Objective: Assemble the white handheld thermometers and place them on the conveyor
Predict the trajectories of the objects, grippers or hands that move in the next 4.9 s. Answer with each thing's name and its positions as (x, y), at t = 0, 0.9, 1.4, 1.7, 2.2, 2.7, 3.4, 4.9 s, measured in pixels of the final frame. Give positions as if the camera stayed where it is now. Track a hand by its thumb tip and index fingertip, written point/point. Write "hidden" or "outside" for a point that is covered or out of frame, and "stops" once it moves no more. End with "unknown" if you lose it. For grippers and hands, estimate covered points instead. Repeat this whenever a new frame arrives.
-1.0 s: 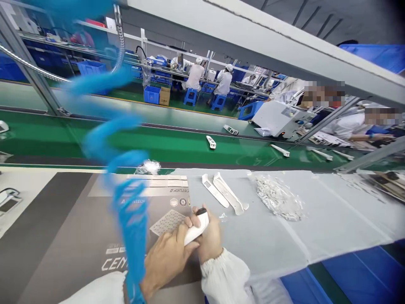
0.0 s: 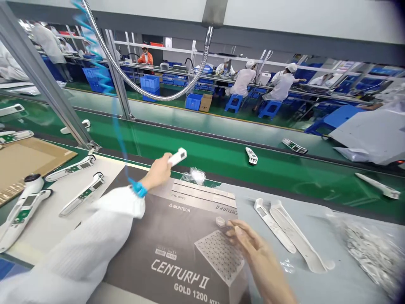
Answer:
white handheld thermometer: (177, 158) (155, 144) (122, 141) stops
white handheld thermometer: (251, 155) (228, 152) (179, 195) (168, 197) (147, 199) (138, 192) (155, 204) (192, 242)
white thermometer front cover: (274, 225) (274, 225) (274, 225) (274, 225) (274, 225) (274, 225) (260, 210) hidden
left hand: (171, 165)/(173, 160) (155, 154)/(151, 153) (185, 203)/(187, 208) unknown
right hand: (238, 228)/(230, 222) (229, 156)/(230, 156) (207, 191)/(203, 180) unknown

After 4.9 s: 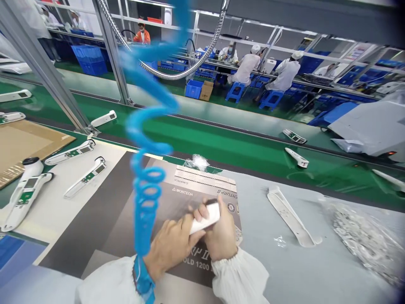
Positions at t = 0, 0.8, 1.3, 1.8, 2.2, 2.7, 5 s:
white handheld thermometer: (204, 218) (153, 183) (158, 125) (104, 103) stops
white handheld thermometer: (85, 177) (85, 177) (85, 177) (105, 174) (157, 195) (199, 216) (165, 135)
left hand: (202, 230)/(197, 220) (175, 189)/(176, 185) (163, 139)/(159, 136) (100, 180)/(99, 187) (166, 190)/(168, 206) (204, 214)/(204, 228) (173, 138)/(170, 137)
right hand: (221, 191)/(204, 201) (203, 201)/(198, 198) unknown

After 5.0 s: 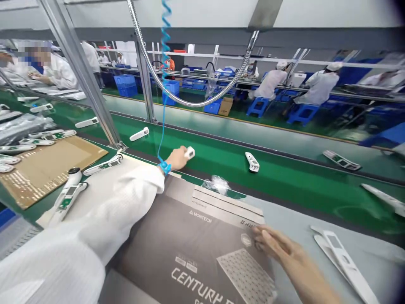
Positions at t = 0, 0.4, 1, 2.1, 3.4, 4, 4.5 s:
white handheld thermometer: (186, 155) (180, 147) (171, 143) stops
white handheld thermometer: (252, 161) (246, 160) (220, 205) (185, 202) (247, 232) (304, 282) outside
white thermometer front cover: (348, 266) (348, 266) (348, 266) (339, 249) (280, 261) hidden hidden
left hand: (193, 158)/(190, 156) (184, 156)/(181, 152) (218, 221)/(219, 203) (192, 205)/(185, 217) (258, 250)/(241, 235) (274, 276)/(273, 256) (253, 301)/(241, 283)
right hand: (263, 234)/(255, 227) (250, 168)/(253, 166) (237, 206)/(227, 197) (331, 246)/(333, 248) (283, 267)/(281, 238) (290, 280)/(283, 259) (329, 292)/(283, 285)

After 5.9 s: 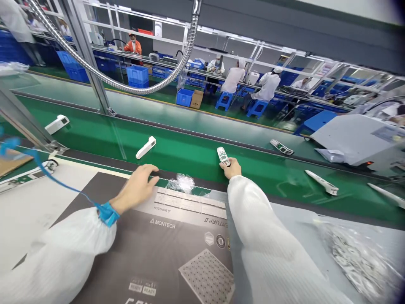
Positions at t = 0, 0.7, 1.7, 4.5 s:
white handheld thermometer: (223, 157) (181, 244) (160, 245) (128, 149)
white handheld thermometer: (30, 176) (30, 176) hidden (55, 193)
left hand: (157, 175)/(158, 170) (183, 225)/(180, 226) (161, 220)/(164, 227) (73, 205)/(70, 211)
right hand: (221, 161)/(225, 156) (204, 220)/(199, 220) (311, 275)/(316, 268) (154, 258)/(155, 241)

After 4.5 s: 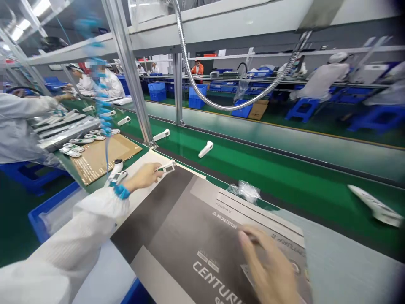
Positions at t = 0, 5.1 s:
white handheld thermometer: (162, 169) (190, 189)
white handheld thermometer: (375, 205) (239, 239)
left hand: (171, 179)/(168, 183) (237, 241)/(241, 248)
right hand: (230, 230)/(227, 222) (323, 279)/(321, 260)

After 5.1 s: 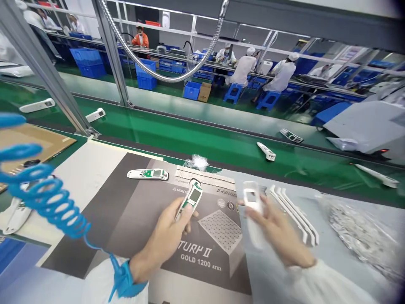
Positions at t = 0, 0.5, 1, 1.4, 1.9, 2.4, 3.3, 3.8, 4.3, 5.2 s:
white handheld thermometer: (189, 203) (203, 219) (205, 219) (209, 226) (204, 213) (157, 127) (141, 123) stops
white handheld thermometer: (266, 151) (266, 151) (266, 151) (266, 151) (266, 151) (266, 151) (203, 179) (161, 167) (175, 179) (253, 239)
stack of white plastic covers: (293, 215) (293, 215) (293, 215) (293, 215) (293, 215) (293, 215) (293, 215) (293, 215) (282, 201) (296, 215)
left hand: (192, 205)/(196, 209) (196, 223)/(199, 213) (197, 228)/(201, 216) (201, 237)/(191, 230) (204, 227)/(206, 209) (162, 136)/(159, 137) (196, 186)/(194, 187) (166, 171)/(167, 182) (168, 182)/(166, 195) (231, 232)/(235, 224)
right hand: (244, 205)/(244, 194) (223, 208)/(209, 202) (227, 207)/(212, 204) (223, 206)/(211, 215) (216, 208)/(202, 205) (238, 159)/(238, 159) (215, 181)/(213, 176) (203, 161)/(202, 166) (284, 205)/(285, 211) (239, 243)/(248, 221)

